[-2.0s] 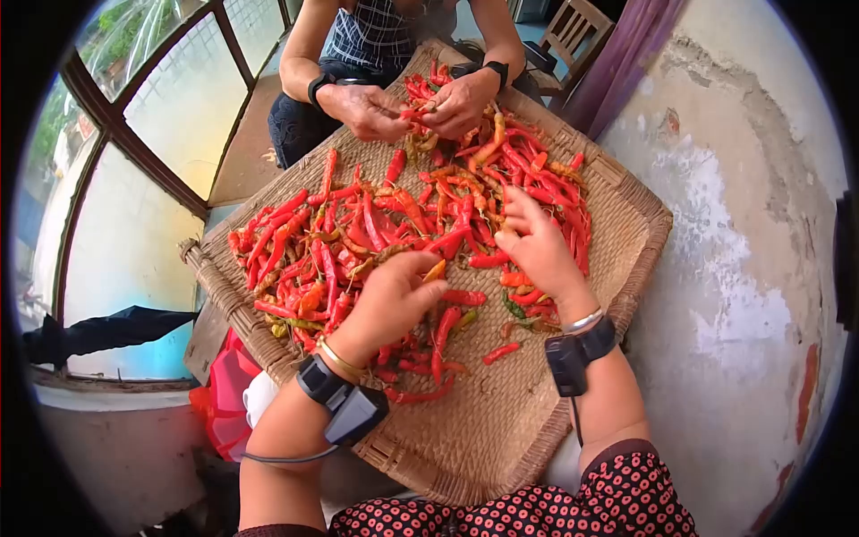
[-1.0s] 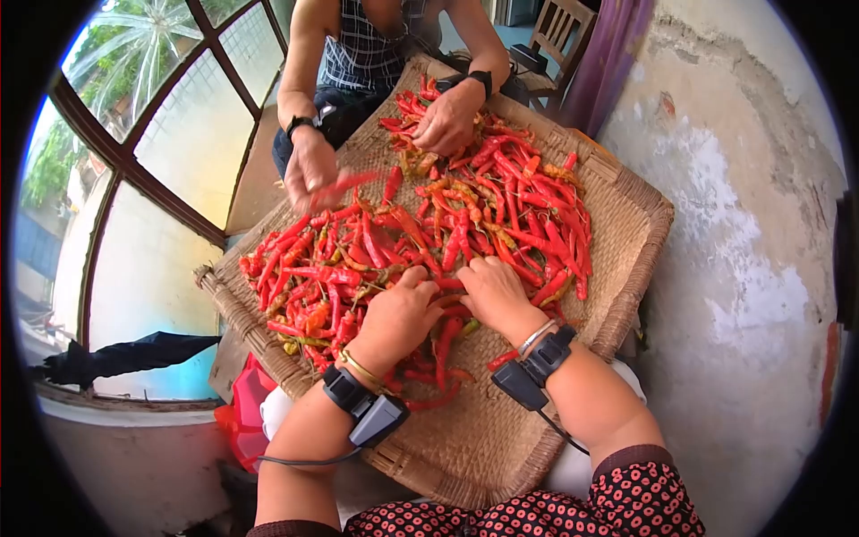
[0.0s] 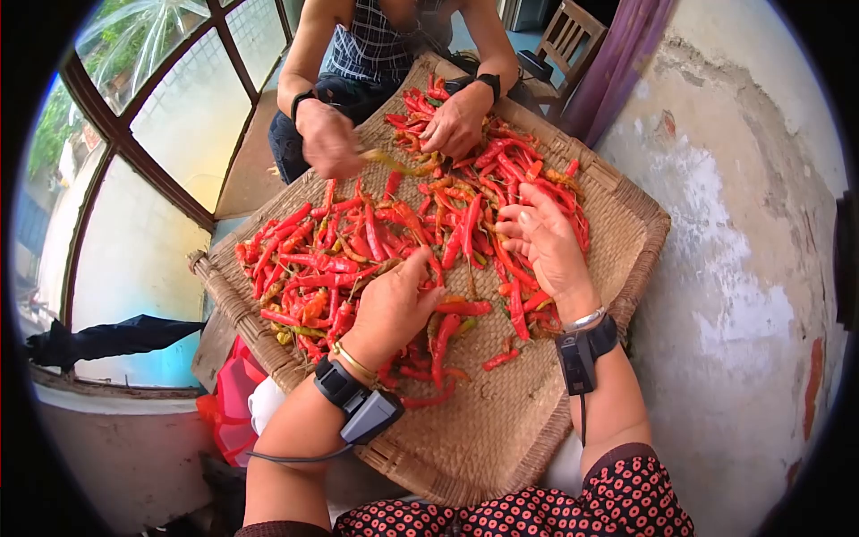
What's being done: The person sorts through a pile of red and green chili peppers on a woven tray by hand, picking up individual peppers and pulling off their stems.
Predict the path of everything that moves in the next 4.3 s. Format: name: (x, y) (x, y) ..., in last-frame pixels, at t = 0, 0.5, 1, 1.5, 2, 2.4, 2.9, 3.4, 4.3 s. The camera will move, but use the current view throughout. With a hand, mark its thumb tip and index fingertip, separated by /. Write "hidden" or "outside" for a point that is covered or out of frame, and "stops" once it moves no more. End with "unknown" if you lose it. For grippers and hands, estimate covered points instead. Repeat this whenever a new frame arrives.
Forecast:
long red chili pepper: hidden hidden hidden hidden (460, 324) (459, 279) (463, 280) (494, 263) hidden
left hand: (439, 290)/(430, 268) (445, 342)/(450, 315) (441, 346)/(440, 332) (448, 342)/(451, 336) (440, 307)/(435, 301) (420, 266)/(422, 262) (429, 269)/(435, 267) (442, 314)/(433, 295) (448, 305)/(446, 299)
right hand: (523, 209)/(514, 195) (466, 296)/(468, 268) (487, 287)/(489, 269) (502, 287)/(503, 283) (495, 318)/(504, 308) (509, 269)/(514, 269) (492, 252)/(471, 251) (512, 264)/(513, 254) (459, 325)/(457, 313)

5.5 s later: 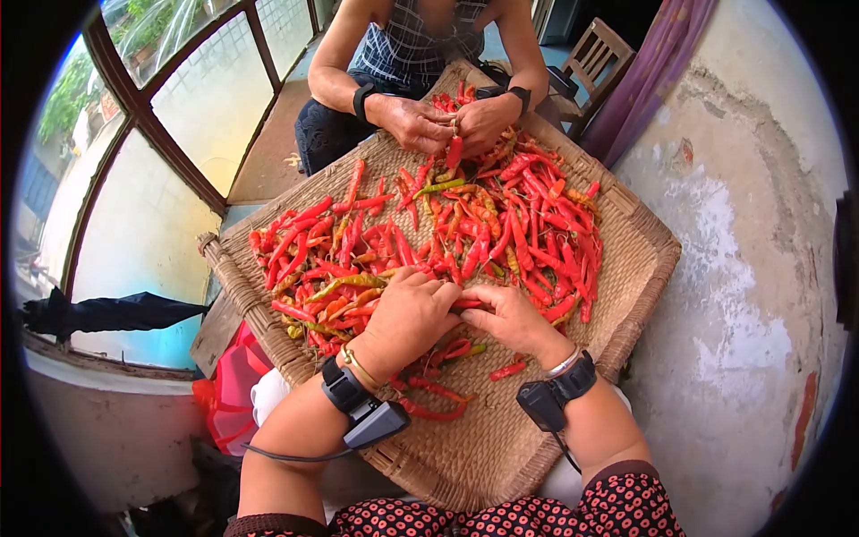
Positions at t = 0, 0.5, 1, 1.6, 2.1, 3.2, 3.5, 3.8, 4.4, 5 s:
orange-red chili pepper: (468, 305) (490, 313) (494, 310) (494, 310) (494, 310) hidden hidden hidden hidden hidden
tapered red chili pepper: hidden hidden hidden hidden hidden (458, 302) (483, 315) (520, 311) hidden hidden
left hand: (455, 321)/(449, 299) (426, 290)/(436, 271) (416, 295)/(421, 289) (461, 302)/(458, 284) (430, 322)/(434, 311) (442, 271)/(446, 243) (453, 274)/(454, 240) (444, 313)/(447, 290) (447, 330)/(446, 322) (474, 320)/(473, 314)
right hand: (461, 316)/(456, 300) (487, 322)/(477, 315) (532, 248)/(539, 218) (487, 286)/(483, 284) (487, 289)/(482, 275) (476, 296)/(474, 285) (478, 308)/(489, 313) (511, 309)/(527, 310) (495, 310)/(497, 305) (482, 301)/(471, 302)

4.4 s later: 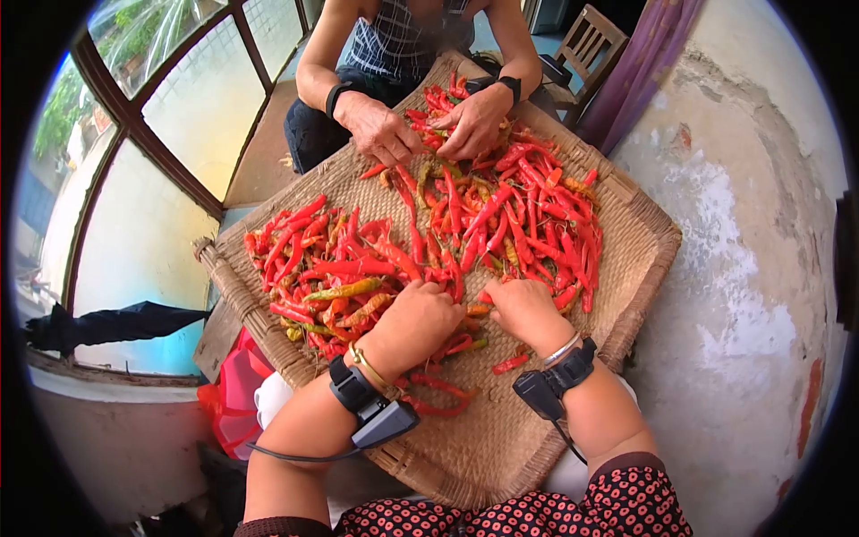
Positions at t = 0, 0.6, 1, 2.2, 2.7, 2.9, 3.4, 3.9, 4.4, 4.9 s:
small yellow-orange chili pepper: (478, 310) (476, 303) (501, 255) hidden hidden hidden hidden hidden hidden hidden
long red chili pepper: hidden hidden hidden (452, 272) (473, 280) (515, 219) hidden hidden hidden hidden
left hand: (446, 326)/(446, 318) (474, 315)/(473, 309) (470, 311)/(466, 301) (429, 292)/(427, 283) (438, 271)/(437, 257) (444, 289)/(444, 269) (449, 288)/(446, 282) (458, 304)/(439, 293) (456, 338)/(449, 324) (465, 302)/(453, 294)
right hand: (495, 303)/(497, 299) (481, 297)/(469, 297) (501, 260)/(499, 243) (477, 305)/(475, 286) (493, 301)/(494, 300) (513, 252)/(506, 237) (474, 300)/(471, 270) (494, 281)/(490, 273) (476, 303)/(469, 283) (483, 299)/(479, 291)

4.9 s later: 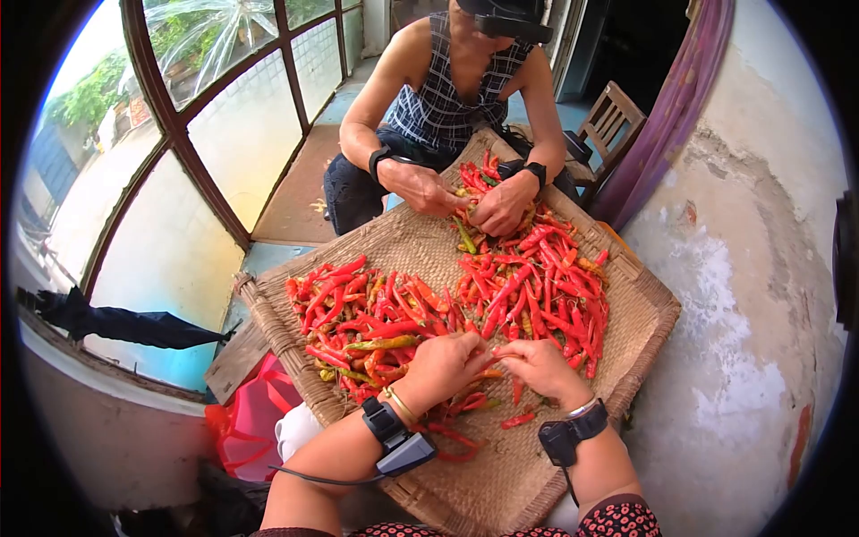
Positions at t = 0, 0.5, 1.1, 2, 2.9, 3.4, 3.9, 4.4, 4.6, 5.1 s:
slender red chili pepper: hidden hidden hidden (504, 353) (527, 313) hidden hidden hidden hidden hidden
plump red chili pepper: hidden hidden hidden hidden hidden hidden hidden (474, 335) (480, 336) (519, 347)
left hand: (487, 363)/(478, 356) (422, 335)/(425, 318) (483, 375)/(488, 364) (490, 361)/(495, 350) (473, 363)/(475, 345) (443, 353)/(450, 339) (448, 352)/(455, 334) (474, 346)/(469, 338) (486, 341)/(486, 338) (478, 346)/(479, 335)
right hand: (502, 362)/(498, 355) (509, 342)/(505, 328) (489, 366)/(480, 346) (468, 385)/(463, 365) (533, 325)/(525, 316) (495, 357)/(493, 340) (473, 377)/(479, 353) (499, 349)/(498, 319) (479, 372)/(478, 354) (512, 337)/(507, 340)

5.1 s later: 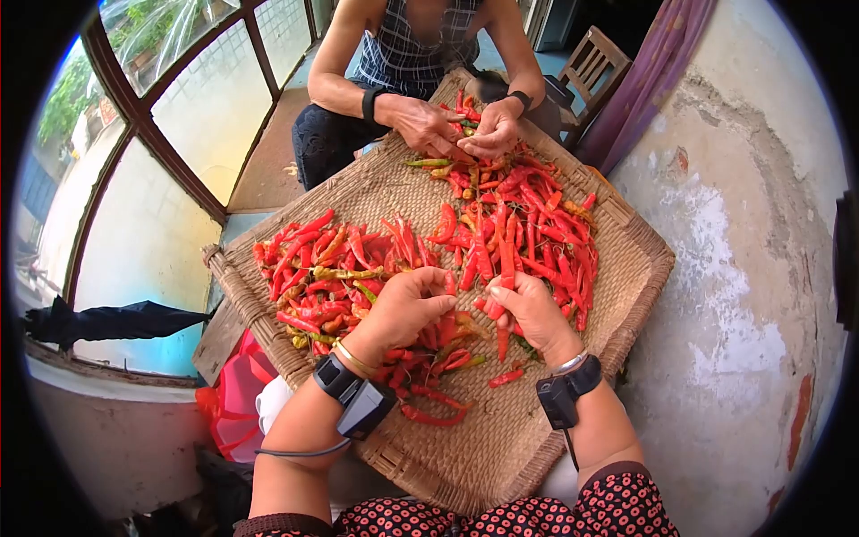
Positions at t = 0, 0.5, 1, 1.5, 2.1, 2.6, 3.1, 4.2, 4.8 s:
small red chili pepper: hidden hidden hidden (489, 295) (484, 312) hidden hidden hidden hidden
left hand: (455, 300)/(456, 287) (452, 289)/(450, 287) (440, 269)/(440, 274) (468, 312)/(459, 297) (465, 326)/(463, 315) (439, 322)/(441, 305) (472, 308)/(468, 293) (465, 336)/(459, 324) (429, 336)/(421, 316)
right hand: (493, 287)/(488, 291) (463, 319)/(458, 322) (508, 267)/(520, 234) (500, 310)/(495, 304) (474, 321)/(470, 306) (505, 277)/(511, 243) (489, 312)/(491, 306) (474, 342)/(483, 332) (486, 299)/(487, 283)

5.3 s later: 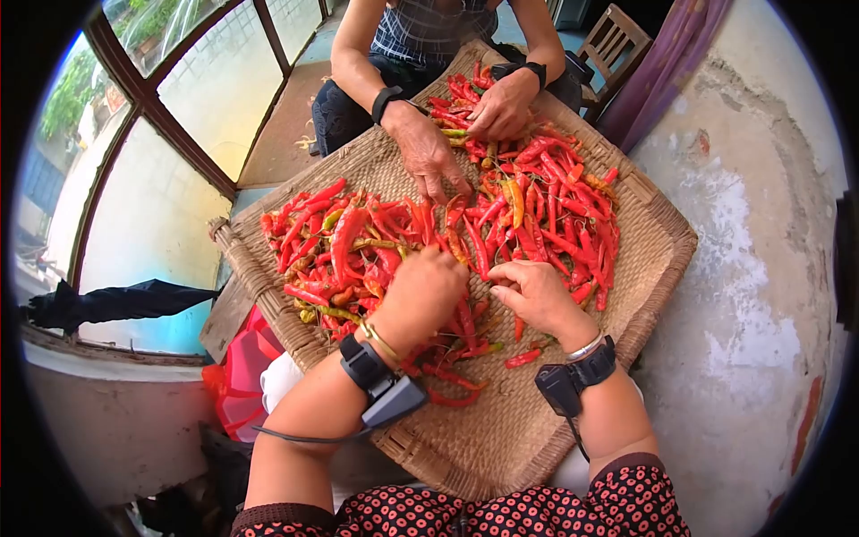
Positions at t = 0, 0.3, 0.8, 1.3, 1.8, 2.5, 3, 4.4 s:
left hand: (457, 288)/(452, 282) (432, 273)/(429, 272) (480, 274)/(485, 268) (466, 257)/(466, 261) (467, 277)/(465, 268) (465, 291)/(466, 284) (482, 313)/(484, 282) (434, 291)/(431, 283)
right hand: (496, 290)/(492, 273) (488, 301)/(488, 286) (481, 296)/(484, 280) (536, 233)/(540, 199) (498, 321)/(504, 319) (481, 311)/(491, 304) (496, 285)/(496, 269) (483, 310)/(485, 291)

